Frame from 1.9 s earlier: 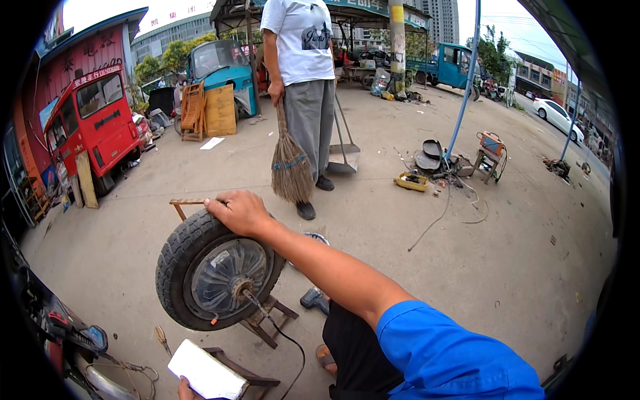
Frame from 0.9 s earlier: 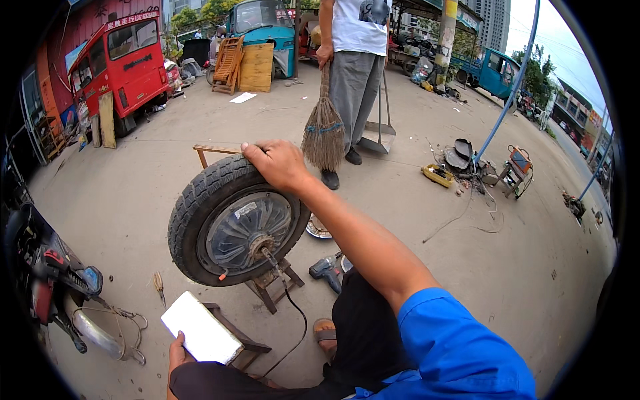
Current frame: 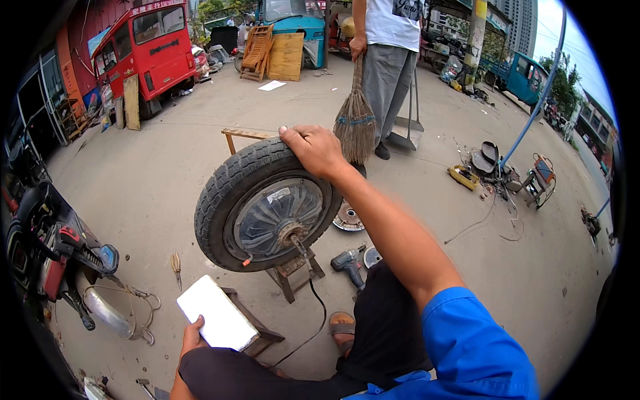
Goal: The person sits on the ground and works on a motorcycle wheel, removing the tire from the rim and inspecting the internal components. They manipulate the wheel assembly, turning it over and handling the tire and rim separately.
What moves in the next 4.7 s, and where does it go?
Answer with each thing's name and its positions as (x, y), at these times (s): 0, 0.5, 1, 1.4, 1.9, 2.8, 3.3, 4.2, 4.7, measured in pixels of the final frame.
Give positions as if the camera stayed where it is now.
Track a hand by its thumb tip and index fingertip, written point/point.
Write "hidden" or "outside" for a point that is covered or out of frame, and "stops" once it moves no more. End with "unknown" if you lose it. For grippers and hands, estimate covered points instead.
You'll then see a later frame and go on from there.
hub motor wheel with tire: (270, 208) (273, 208) (273, 208) (273, 207) (273, 210) (276, 207) (292, 188) (291, 191) (281, 198)
small wooden stool with white foam top: (218, 315) hidden hidden hidden (213, 315) (163, 327) (160, 352) outside (147, 391)
right hand: (286, 128)/(293, 139) (281, 133)/(287, 141) (282, 133)/(287, 140) (283, 133)/(289, 142) (282, 135)/(288, 141) (297, 117)/(297, 129) (316, 106)/(309, 106) (317, 105)/(309, 97) (302, 110)/(297, 110)

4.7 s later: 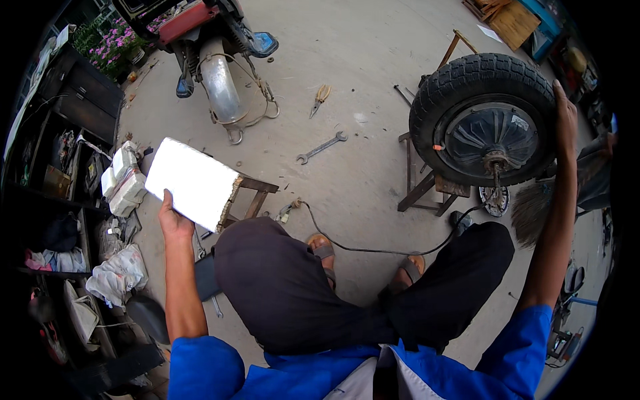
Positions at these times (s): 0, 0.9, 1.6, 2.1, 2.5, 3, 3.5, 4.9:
hub motor wheel with tire: (486, 125) (485, 123) (489, 121) (495, 121) (497, 124) (507, 129) (508, 129) (490, 120)
small wooden stool with white foam top: (193, 184) (319, 124) (322, 126) (317, 127) (382, 138) stops
left hand: (164, 188)/(176, 180) (284, 105)/(295, 109) (296, 106)/(303, 113) (289, 110)/(293, 115) (336, 69)/(330, 68) (482, 59)/(467, 53) (467, 37)/(459, 52) (413, 39)/(426, 55)
right hand: (558, 88)/(548, 81) (557, 84)/(546, 82) (558, 75)/(544, 89) (553, 83)/(543, 90) (549, 81)/(537, 88) (549, 85)/(538, 93) (552, 84)/(541, 91) (551, 138)/(530, 130)

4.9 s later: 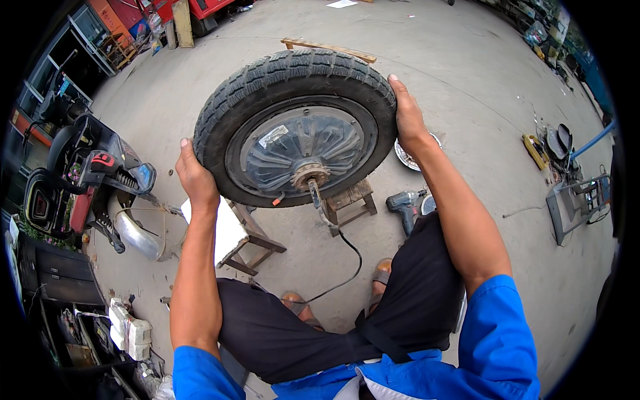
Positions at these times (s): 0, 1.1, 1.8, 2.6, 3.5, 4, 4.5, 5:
hub motor wheel with tire: (297, 133) (293, 146) (298, 159) (290, 146) (287, 215) (274, 224) (266, 216) (260, 213)
left hand: (180, 141)/(208, 133) (171, 159)/(199, 152) (166, 171)/(197, 167) (166, 160)/(188, 155) (188, 191)/(209, 191) (178, 213)/(196, 202) (171, 212)/(189, 186) (166, 218)/(178, 184)
right hand: (393, 75)/(367, 88) (388, 105)/(368, 107) (391, 110)/(365, 123) (385, 101)/(362, 110) (359, 161)/(352, 177) (346, 170)/(341, 162) (339, 164)/(344, 141) (337, 154)/(341, 127)

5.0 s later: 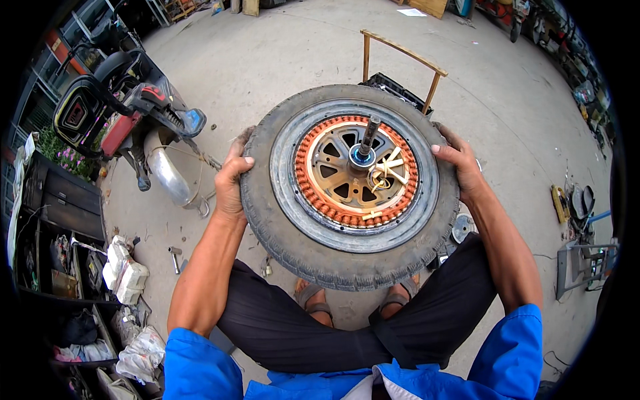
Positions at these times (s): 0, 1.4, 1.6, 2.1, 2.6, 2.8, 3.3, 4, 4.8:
left hand: (248, 159)/(261, 130) (250, 170)/(250, 129) (248, 171)/(249, 129) (252, 171)/(254, 128) (252, 171)/(255, 129) (253, 170)/(257, 128) (253, 169)/(260, 129) (253, 163)/(266, 126) (254, 162)/(268, 130)
right hand: (437, 149)/(431, 128) (431, 146)/(433, 115) (432, 146)/(434, 116) (428, 147)/(432, 119) (425, 146)/(430, 119) (425, 146)/(430, 119) (421, 145)/(426, 119) (421, 143)/(427, 121) (422, 141)/(425, 125)

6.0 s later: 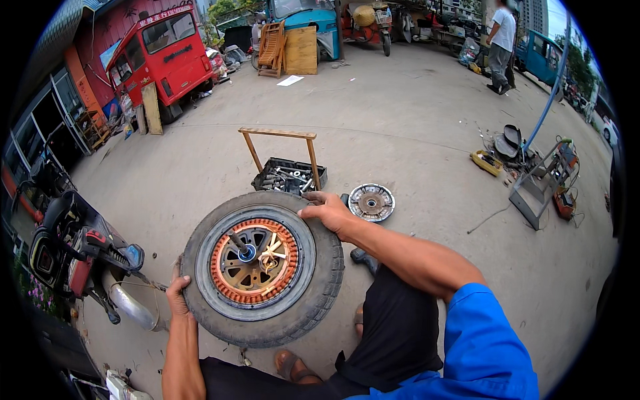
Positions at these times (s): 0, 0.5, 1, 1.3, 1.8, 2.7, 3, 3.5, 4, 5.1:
left hand: (185, 280)/(188, 254) (186, 280)/(188, 252) (187, 279)/(185, 252) (185, 282)/(181, 251) (184, 283)/(178, 250) (184, 283)/(177, 250) (185, 283)/(179, 253) (198, 279)/(194, 261) (201, 278)/(202, 269) (205, 267)/(199, 267)
right hand: (299, 213)/(304, 198) (299, 213)/(303, 197) (303, 210)/(306, 194) (302, 208)/(304, 191) (304, 206)/(306, 187) (304, 205)/(306, 185) (302, 206)/(304, 186) (294, 216)/(298, 205) (289, 218)/(294, 210) (296, 210)/(301, 204)

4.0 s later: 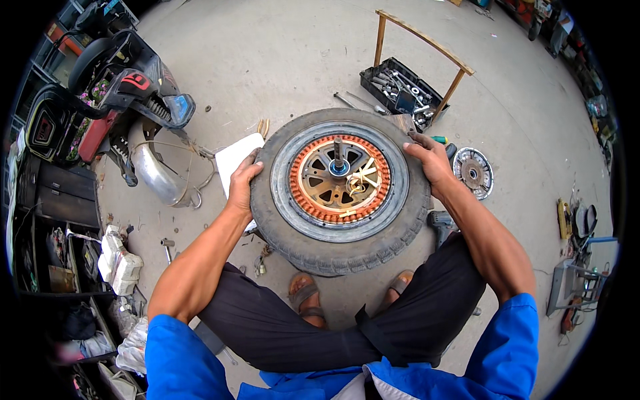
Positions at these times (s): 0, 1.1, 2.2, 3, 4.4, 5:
hub motor wheel with tire: (340, 186) (335, 185) (310, 177) (322, 198) (333, 190) (341, 183)
small dark metal scraper tool: hidden hidden (393, 114) (403, 124) (421, 118) (377, 85)
left hand: (260, 165)/(264, 150) (269, 150)/(260, 145) (256, 153)/(249, 143) (261, 165)/(250, 156) (269, 166)/(260, 152) (275, 139)/(273, 138)
right hand: (406, 145)/(408, 135) (417, 139)/(419, 133) (488, 275)/(486, 273) (399, 138)/(398, 139) (417, 127)/(416, 127) (377, 88)/(377, 98)

